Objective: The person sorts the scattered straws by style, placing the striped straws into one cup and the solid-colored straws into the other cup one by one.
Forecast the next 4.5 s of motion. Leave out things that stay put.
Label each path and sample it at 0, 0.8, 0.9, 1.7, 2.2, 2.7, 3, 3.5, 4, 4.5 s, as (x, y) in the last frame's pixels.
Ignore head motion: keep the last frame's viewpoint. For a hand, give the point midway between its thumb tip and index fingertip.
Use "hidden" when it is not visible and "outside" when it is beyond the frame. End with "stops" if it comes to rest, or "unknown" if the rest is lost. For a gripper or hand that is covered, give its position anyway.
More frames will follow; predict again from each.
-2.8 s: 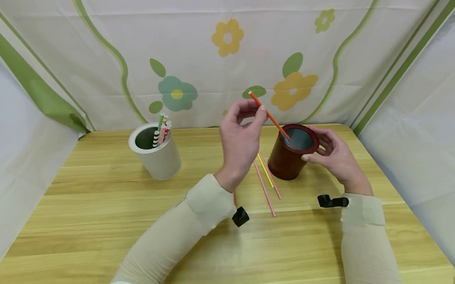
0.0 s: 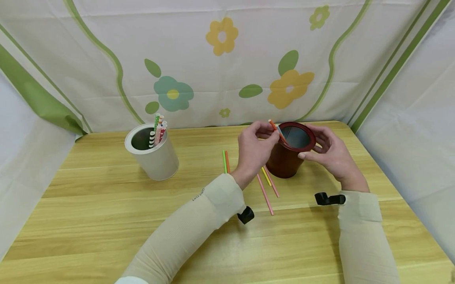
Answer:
green straw: (225, 164) (225, 164) (225, 164) (225, 164) (226, 180) (225, 180) (224, 179) (223, 179) (227, 172) (230, 164)
left hand: (279, 131) (272, 133) (267, 136) (227, 164) (228, 169) (226, 169) (226, 168) (224, 165) (227, 156) (230, 149)

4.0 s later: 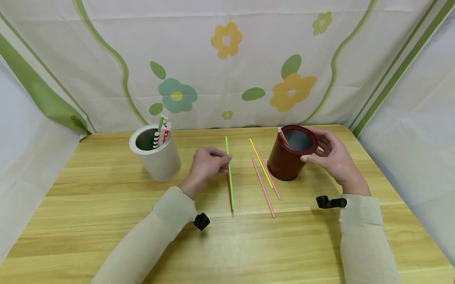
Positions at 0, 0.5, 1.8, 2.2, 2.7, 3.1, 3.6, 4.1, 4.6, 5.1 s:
green straw: (230, 173) (233, 165) (246, 130) (251, 125) (261, 115) (262, 111) (271, 122) (280, 133) (283, 136) (284, 137)
left hand: (230, 158) (232, 151) (240, 120) (245, 114) (254, 102) (256, 99) (266, 113) (276, 126) (283, 133) (286, 135)

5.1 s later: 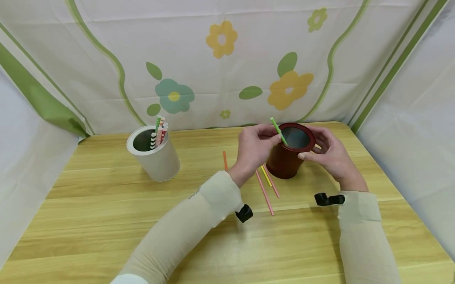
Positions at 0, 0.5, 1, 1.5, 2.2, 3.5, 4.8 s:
orange straw: (225, 162) (225, 162) (225, 162) (225, 162) (225, 162) (227, 180) (224, 180)
left hand: (282, 133) (283, 134) (282, 137) (281, 135) (252, 152) (226, 175) (225, 174)

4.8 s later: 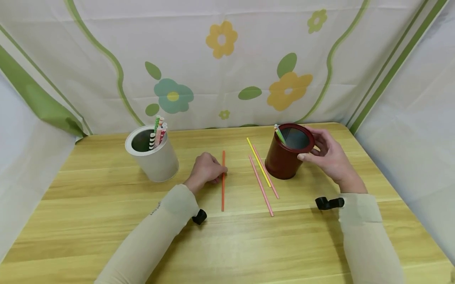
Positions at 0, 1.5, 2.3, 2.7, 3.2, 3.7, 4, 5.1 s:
orange straw: (223, 181) (223, 179) (235, 158) (236, 141) (243, 129) (254, 115) (261, 112) (272, 119)
left hand: (224, 174) (225, 171) (234, 150) (235, 136) (242, 123) (253, 111) (260, 108) (274, 118)

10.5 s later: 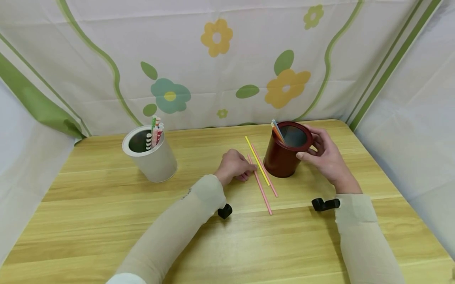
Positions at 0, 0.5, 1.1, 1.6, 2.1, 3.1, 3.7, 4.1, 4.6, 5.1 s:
pink straw: (259, 185) (252, 186) (250, 185) (250, 184) (247, 183) (245, 166) (253, 149) (253, 127) (253, 119) (254, 117)
left hand: (255, 172) (252, 173) (252, 169) (250, 168) (245, 162) (241, 147) (246, 132) (241, 113) (241, 105) (244, 105)

